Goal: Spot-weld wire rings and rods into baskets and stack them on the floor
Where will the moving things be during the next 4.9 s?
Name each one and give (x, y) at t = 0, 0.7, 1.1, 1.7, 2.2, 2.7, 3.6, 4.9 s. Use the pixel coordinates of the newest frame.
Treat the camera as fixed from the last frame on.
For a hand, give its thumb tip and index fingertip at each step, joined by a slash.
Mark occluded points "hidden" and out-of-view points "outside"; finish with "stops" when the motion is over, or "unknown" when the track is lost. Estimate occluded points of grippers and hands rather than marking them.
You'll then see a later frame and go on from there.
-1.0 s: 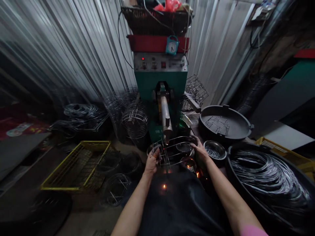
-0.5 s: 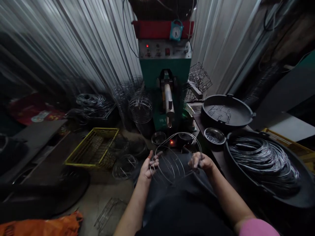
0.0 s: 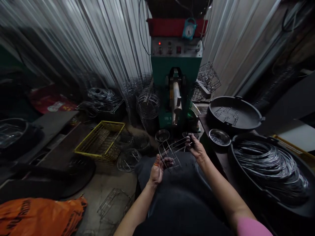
round wire basket frame: (175, 152) (174, 148) (171, 148) (175, 138) (176, 131) (177, 130) stops
left hand: (160, 155)/(169, 153) (165, 154)/(162, 149) (168, 149)/(167, 146) (173, 136)/(171, 135) (173, 129)/(171, 128) (174, 127)/(172, 126) (173, 126)/(172, 124) (172, 123)/(171, 123)
right hand: (191, 134)/(191, 135) (187, 135)/(189, 132) (176, 142)/(176, 143) (180, 133)/(182, 136) (180, 125)/(182, 128) (181, 124)/(182, 127) (184, 128)/(184, 122) (184, 123)/(187, 126)

